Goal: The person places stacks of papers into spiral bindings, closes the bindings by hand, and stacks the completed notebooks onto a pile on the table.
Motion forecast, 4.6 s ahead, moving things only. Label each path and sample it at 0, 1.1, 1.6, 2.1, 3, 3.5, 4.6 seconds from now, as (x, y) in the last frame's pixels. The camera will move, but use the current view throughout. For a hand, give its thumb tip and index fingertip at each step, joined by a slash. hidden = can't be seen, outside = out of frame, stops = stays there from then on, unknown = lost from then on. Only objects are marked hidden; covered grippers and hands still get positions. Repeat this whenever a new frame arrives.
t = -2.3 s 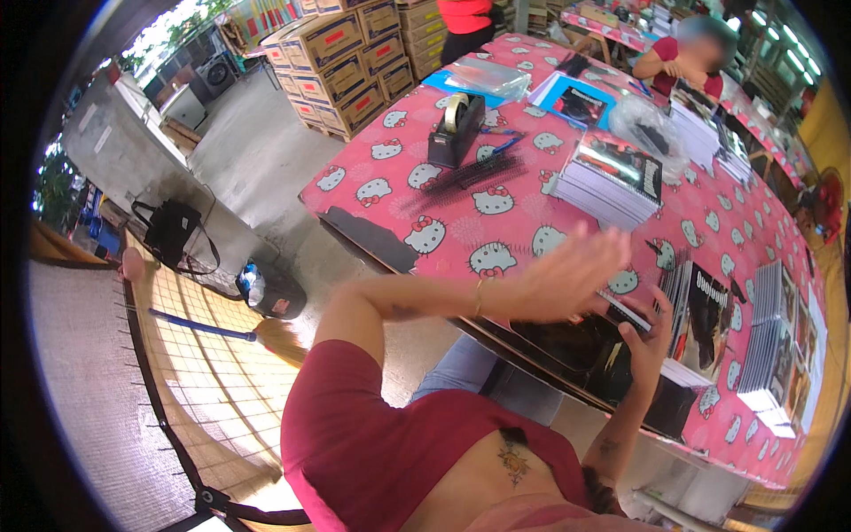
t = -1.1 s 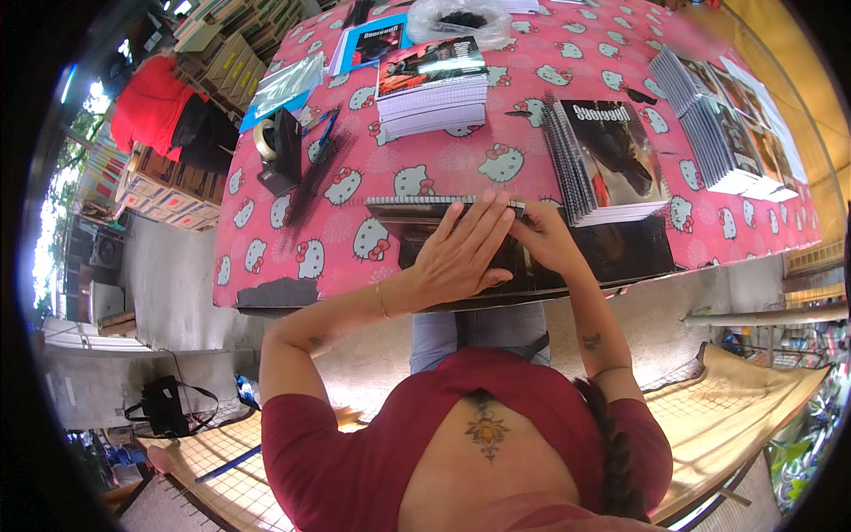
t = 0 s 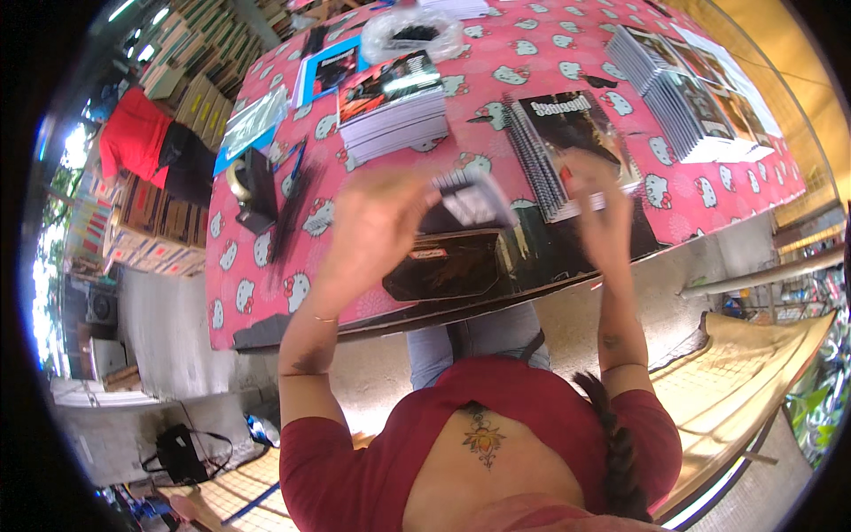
notebook with brown hooded-warrior cover: (459, 206) (575, 141) stops
notebook with red and black cover: (388, 88) (387, 85) (461, 181) (485, 181) (437, 234) (444, 216) (449, 219)
black spiral binding coil: (432, 184) (530, 147) stops
left hand: (431, 197)/(438, 181) (378, 119)/(379, 105) (421, 161)/(432, 141) (423, 181)/(431, 162) (371, 242)/(356, 220) (342, 191)/(336, 182) (369, 226)/(365, 210)
right hand: (566, 183)/(568, 162) (678, 182)/(700, 161) (502, 211)/(505, 184) (499, 221)/(503, 204) (470, 234)/(484, 192) (474, 210)/(496, 159) (389, 221)/(386, 210)

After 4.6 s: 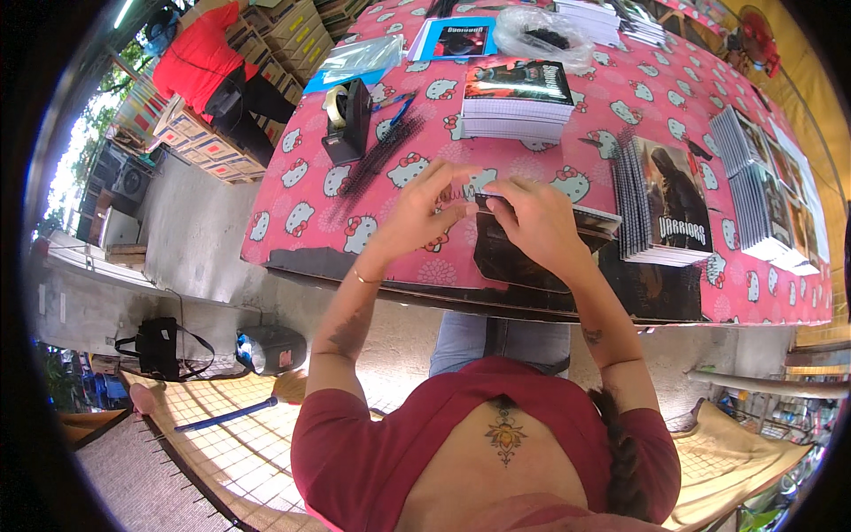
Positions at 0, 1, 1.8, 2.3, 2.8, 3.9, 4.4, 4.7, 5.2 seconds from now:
notebook with red and black cover: (548, 222) (552, 213) (549, 218) (537, 218) (534, 218) (520, 222) stops
black spiral binding coil: (432, 202) (441, 185) (458, 189) (479, 193) (498, 196) (527, 210) stops
left hand: (470, 199)/(472, 182) (501, 189)/(493, 174) (515, 240)/(493, 181) (520, 265)/(526, 206) (536, 271)/(546, 219) (569, 289)/(581, 227) (583, 259)/(580, 199) (582, 236)/(586, 215) (575, 231)/(578, 219)
right hand: (493, 202)/(493, 190) (523, 198)/(519, 193) (547, 218)/(540, 194) (548, 215)/(542, 185) (569, 231)/(572, 212) (565, 241)/(561, 223) (565, 239)/(565, 227) (578, 243)/(577, 223) (589, 229)/(598, 221)

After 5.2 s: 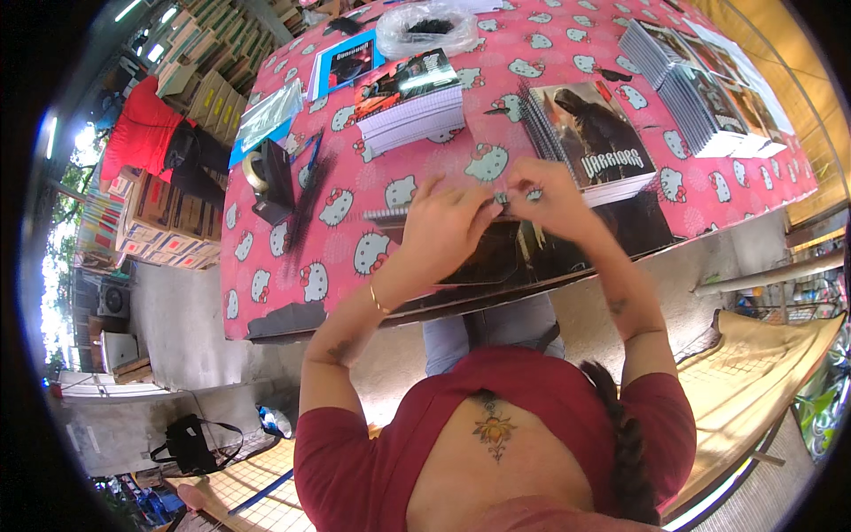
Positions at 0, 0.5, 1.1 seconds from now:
notebook with red and black cover: (439, 219) (538, 70) (590, 133)
black spiral binding coil: (439, 206) (475, 38) (548, 151)
left hand: (491, 209)/(489, 196) (499, 53)/(484, 32) (588, 109)/(585, 85)
right hand: (507, 200)/(513, 189) (631, 170)/(653, 134) (685, 173)/(705, 154)

